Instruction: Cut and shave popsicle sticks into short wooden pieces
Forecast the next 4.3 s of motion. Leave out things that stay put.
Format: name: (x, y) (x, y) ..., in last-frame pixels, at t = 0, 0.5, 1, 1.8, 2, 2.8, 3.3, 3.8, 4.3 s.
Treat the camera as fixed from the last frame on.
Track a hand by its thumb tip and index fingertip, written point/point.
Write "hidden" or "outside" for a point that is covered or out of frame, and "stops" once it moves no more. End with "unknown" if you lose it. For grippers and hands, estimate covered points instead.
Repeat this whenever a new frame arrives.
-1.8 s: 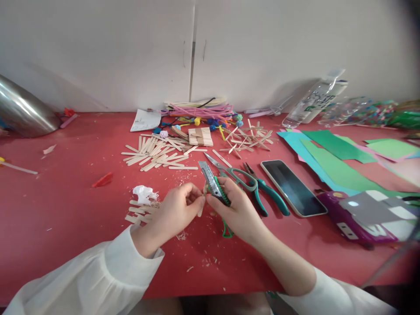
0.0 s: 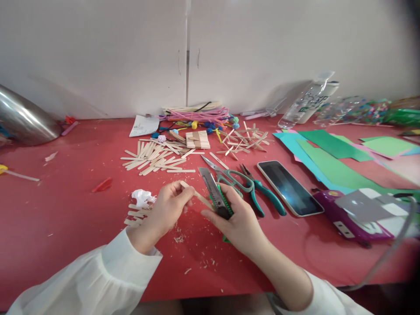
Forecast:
green utility knife: (219, 200) (224, 197) (226, 199) (211, 216) (212, 217) (211, 217) (208, 214) stops
wooden popsicle stick: (198, 196) (203, 204) (201, 201) stops
left hand: (194, 189)/(190, 203) (198, 201)/(198, 206) (192, 203)/(192, 210) (191, 201)/(193, 207) stops
right hand: (206, 207)/(212, 190) (213, 203)/(214, 189) (222, 204)/(219, 183) (228, 236)/(212, 211) (227, 236)/(213, 211) (227, 239)/(213, 214) (224, 240)/(211, 212) (226, 246)/(209, 211) (223, 245)/(210, 212)

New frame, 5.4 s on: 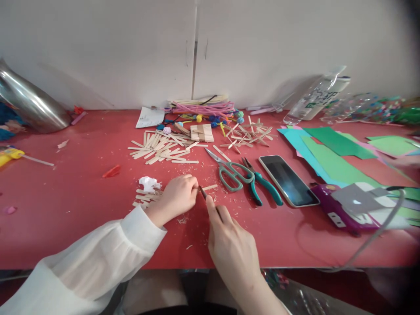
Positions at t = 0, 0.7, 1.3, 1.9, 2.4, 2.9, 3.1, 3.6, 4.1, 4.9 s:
green utility knife: (205, 198) (219, 152) (225, 153) (225, 152) (225, 152) (225, 151) (225, 151) (225, 152) (217, 160) (219, 156)
wooden popsicle stick: (205, 188) (198, 167) (208, 165) (203, 174) (206, 168) (207, 176) (207, 166) (208, 172) (196, 164) (204, 171)
left hand: (193, 187)/(195, 193) (195, 174)/(190, 178) (210, 166)/(205, 175) (204, 172)/(207, 180) (208, 173)/(204, 179) (211, 178)/(212, 185) (209, 175)/(204, 180) (210, 177)/(209, 183) (195, 159)/(192, 167) (202, 173)/(201, 180)
right hand: (221, 225)/(209, 198) (210, 157)/(216, 157) (215, 157)/(219, 156) (214, 157)/(218, 157) (213, 157)/(218, 158) (213, 158)/(218, 159) (214, 156)/(218, 159) (214, 158)/(218, 158) (206, 168)/(212, 165) (210, 161)/(213, 162)

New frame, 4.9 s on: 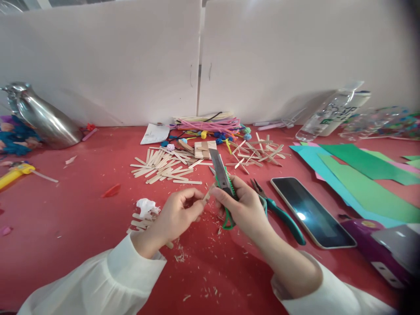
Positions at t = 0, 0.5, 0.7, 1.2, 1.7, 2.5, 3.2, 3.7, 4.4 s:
green utility knife: (224, 182) (231, 177) (228, 181) (219, 190) (216, 203) (217, 205) (216, 200) (216, 202) (235, 180)
wooden popsicle stick: (206, 199) (207, 200) (205, 192) (197, 183) (182, 167) (186, 167) (186, 168) (186, 166) (213, 198)
left hand: (204, 200)/(203, 208) (212, 208)/(215, 201) (206, 197)/(207, 197) (204, 192)/(206, 205) (184, 179)/(189, 184) (185, 182)/(188, 188) (186, 180)/(188, 188) (186, 180)/(188, 188) (208, 210)/(209, 220)
right hand: (213, 187)/(217, 187) (217, 184)/(224, 184) (213, 187)/(221, 189) (206, 194)/(210, 192) (212, 211)/(202, 188) (211, 213)/(203, 189) (209, 207)/(204, 186) (212, 209)/(204, 187) (219, 185)/(226, 183)

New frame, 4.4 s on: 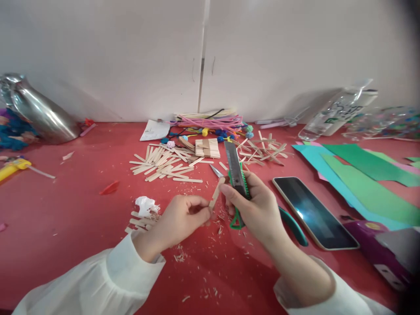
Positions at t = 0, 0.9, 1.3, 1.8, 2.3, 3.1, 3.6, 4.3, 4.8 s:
green utility knife: (238, 179) (223, 189) (263, 152) (265, 220) (252, 223) (249, 207) (254, 221) (252, 223) (244, 212)
wooden popsicle stick: (215, 197) (206, 217) (205, 215) (204, 221) (204, 223) stops
left hand: (210, 210)/(210, 219) (206, 201)/(202, 201) (197, 201)/(198, 200) (191, 206)/(194, 202) (195, 207)/(194, 207) (196, 207)/(194, 207) (198, 204)/(192, 211) (198, 207)/(194, 211) (197, 204)/(194, 214)
right hand: (222, 184)/(228, 182) (215, 194)/(216, 171) (253, 180)/(242, 167) (219, 212)/(213, 213) (214, 214)/(209, 221) (213, 207)/(211, 211) (211, 212)/(209, 218) (213, 209)/(213, 228) (210, 208)/(211, 222)

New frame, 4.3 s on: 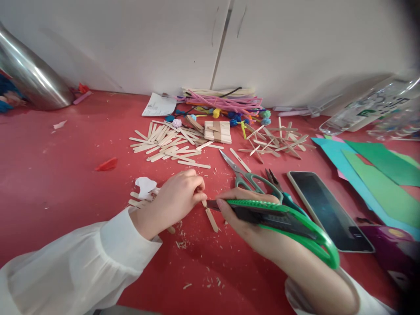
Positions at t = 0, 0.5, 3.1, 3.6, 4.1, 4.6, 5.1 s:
green utility knife: (274, 220) (262, 206) (257, 235) (269, 187) (275, 215) (269, 208) (263, 201)
left hand: (203, 193)/(198, 198) (202, 191)/(198, 200) (219, 220)/(203, 210) (215, 229)/(202, 208) (217, 228)/(206, 206) (216, 220)/(204, 209) (218, 225)/(203, 210)
right hand: (226, 200)/(223, 219) (220, 197)/(220, 213) (216, 206)/(216, 218) (224, 189)/(227, 198) (222, 199)/(222, 211) unknown

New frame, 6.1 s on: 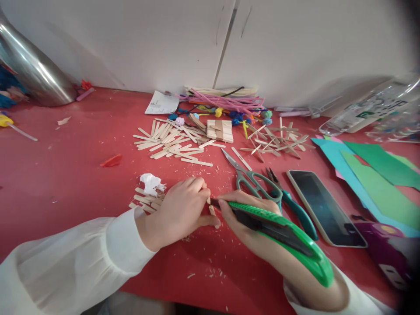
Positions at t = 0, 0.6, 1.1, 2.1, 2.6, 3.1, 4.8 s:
green utility knife: (276, 230) (276, 232) (276, 227) (271, 188) (274, 217) (260, 190) hidden
left hand: (219, 219)/(207, 203) (222, 219)/(205, 205) (218, 222)/(205, 205) (217, 224)/(206, 203) (217, 223)/(206, 203) (222, 223)/(206, 206) (212, 220)/(223, 196)
right hand: (225, 202)/(219, 211) (227, 202)/(221, 212) (227, 201)/(219, 211) (227, 187)/(229, 193) (226, 197)/(223, 206) (220, 191)/(222, 202) unknown

